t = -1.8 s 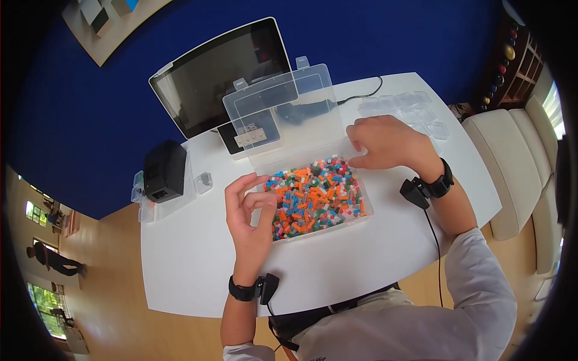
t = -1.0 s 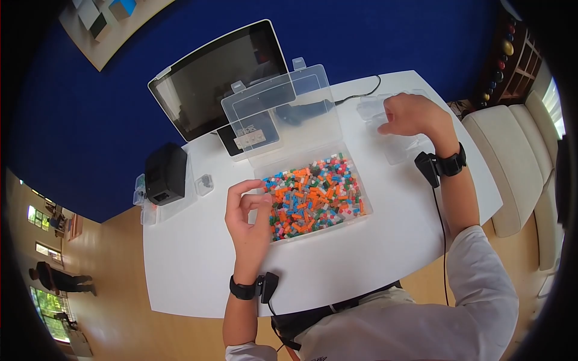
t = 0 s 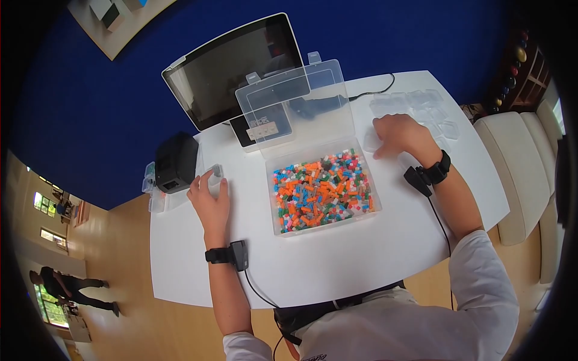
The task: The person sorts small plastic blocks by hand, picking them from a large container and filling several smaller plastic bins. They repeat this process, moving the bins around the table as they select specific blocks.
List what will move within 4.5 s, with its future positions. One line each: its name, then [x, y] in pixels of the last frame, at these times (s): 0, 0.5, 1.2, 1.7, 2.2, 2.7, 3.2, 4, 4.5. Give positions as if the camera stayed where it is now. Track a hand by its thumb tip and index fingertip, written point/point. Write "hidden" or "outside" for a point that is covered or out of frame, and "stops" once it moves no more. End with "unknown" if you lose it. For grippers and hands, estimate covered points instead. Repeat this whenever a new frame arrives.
small clear hinged plastic box: [214, 176] [222, 179] [309, 189] [313, 182] [299, 187] [283, 184] [296, 196] [423, 191] [419, 185]
left hand: [221, 183]/[211, 173] [232, 181]/[217, 171] [305, 205]/[304, 194] [301, 198]/[305, 179] [294, 198]/[289, 175] [293, 195]/[274, 172] [300, 199]/[283, 180] [266, 218]/[265, 215] [287, 324]/[284, 325]
right hand: [379, 158]/[387, 137] [363, 150]/[379, 139] [310, 208]/[299, 185] [319, 197]/[298, 178] [320, 182]/[288, 170] [313, 195]/[290, 181] [307, 211]/[287, 188] [436, 202]/[434, 193] [436, 193]/[434, 185]

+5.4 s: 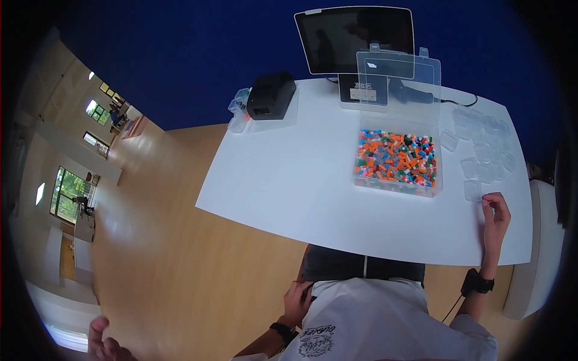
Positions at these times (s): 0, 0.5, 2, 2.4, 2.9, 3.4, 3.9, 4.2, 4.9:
small clear box with white pieces: [238, 125] [238, 125] [330, 140] [338, 135] [339, 136] [342, 133] hidden hidden hidden
small clear plastic box: hidden hidden [321, 144] [323, 129] [317, 126] [243, 130] stops
left hand: [312, 290]/[310, 283] [310, 275]/[308, 279] [333, 149]/[326, 127] [336, 136]/[326, 117] [331, 125]/[312, 109] [345, 145]/[338, 125] [333, 145]/[333, 122] [323, 133]/[324, 123] [268, 211]/[263, 205]
right hand: [485, 202]/[485, 200] [483, 203]/[484, 201] [464, 195]/[463, 192] [407, 188]/[403, 188] [381, 197]/[376, 198] [383, 172]/[381, 171] [388, 167]/[385, 166] [396, 164]/[393, 163] [444, 169]/[443, 168]

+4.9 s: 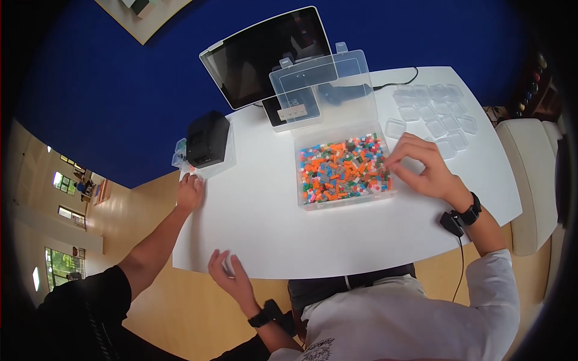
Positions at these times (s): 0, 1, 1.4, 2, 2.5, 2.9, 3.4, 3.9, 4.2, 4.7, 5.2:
left hand: [234, 257]/[228, 253] [304, 315]/[295, 311] [306, 314]/[296, 309] [302, 324]/[295, 326] [289, 329]/[275, 330] [270, 330]/[263, 319] [281, 336]/[241, 310] [292, 329]/[265, 285] [281, 326]/[268, 297] [295, 337]/[302, 316] [298, 329]/[301, 317]
right hand: [393, 170]/[391, 170] [412, 165]/[410, 163] [411, 163]/[408, 160] [411, 156]/[409, 154] [411, 155]/[408, 153] [410, 155]/[408, 152] [392, 198]/[387, 192] [411, 215]/[409, 206] [421, 201]/[420, 194] [416, 200]/[416, 192] [422, 195]/[420, 187]

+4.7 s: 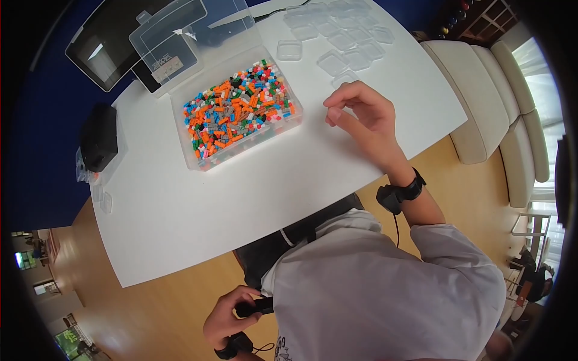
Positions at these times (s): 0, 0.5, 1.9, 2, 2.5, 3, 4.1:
left hand: [259, 317]/[254, 291] [263, 304]/[260, 289] [247, 277]/[250, 274] [246, 281]/[247, 275] [246, 278]/[253, 276] [226, 284]/[229, 277] [253, 275]/[243, 272]
right hand: [330, 116]/[326, 106] [336, 108]/[330, 100] [342, 100]/[338, 95] [342, 100]/[340, 94] [340, 104]/[339, 98] [337, 112]/[334, 106] [327, 121]/[325, 117]

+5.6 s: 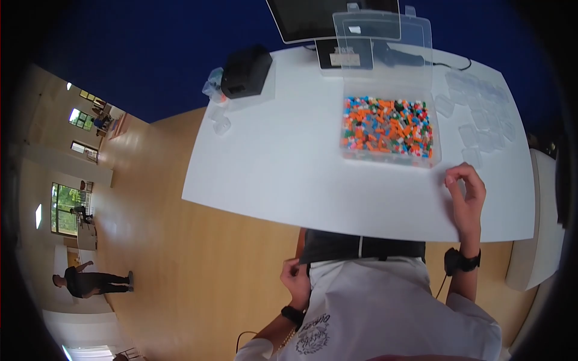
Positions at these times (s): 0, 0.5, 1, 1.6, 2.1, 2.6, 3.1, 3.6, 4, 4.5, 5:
small clear hinged plastic box: [472, 158] [472, 158] [472, 158] [472, 158] [472, 159] [460, 149] [386, 110] [403, 92] [407, 100] [383, 134] [374, 133]
left hand: [306, 262]/[302, 261] [305, 264]/[302, 253] [305, 285]/[303, 255] [308, 264]/[301, 252] [307, 256]/[303, 248] [357, 241]/[354, 221] [367, 75]/[389, 89] [395, 46]/[408, 72] [412, 82]/[411, 83] [358, 105]/[386, 98] [346, 105]/[377, 105]
right hand: [449, 179]/[449, 177] [447, 177]/[447, 175] [447, 180]/[447, 175] [454, 175]/[454, 167] [466, 166]/[477, 149] [455, 171]/[462, 135] [391, 132]/[382, 88] [404, 110]/[398, 63] [413, 129]/[398, 78] [390, 150]/[371, 109] [387, 144]/[374, 114]

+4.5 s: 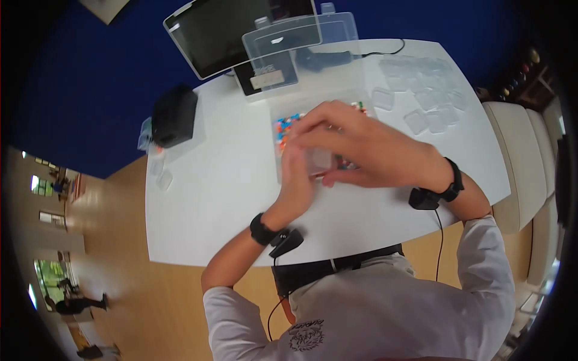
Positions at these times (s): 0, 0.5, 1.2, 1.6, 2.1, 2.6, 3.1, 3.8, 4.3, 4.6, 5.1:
small clear hinged plastic box: [319, 161] [308, 164] [302, 164] [294, 167] [279, 137] [273, 143] [294, 142] [291, 142] [301, 143] stops
left hand: [281, 140]/[315, 115] [268, 144]/[307, 126] [310, 169]/[311, 151] [334, 178]/[309, 152] [270, 124]/[268, 113] [263, 124]/[268, 117] [309, 163]/[295, 115] [300, 154]/[292, 130] [308, 165]/[302, 136] [304, 163]/[303, 130] [302, 162]/[302, 131]
right hand: [330, 176]/[297, 142] [325, 173]/[299, 149] [321, 177]/[306, 167] [324, 173]/[314, 166] [282, 107]/[280, 95] [326, 160]/[325, 151] [331, 135]/[328, 129] [334, 151]/[331, 148] [318, 131]/[320, 123] [340, 139]/[335, 132] [333, 136]/[334, 131]

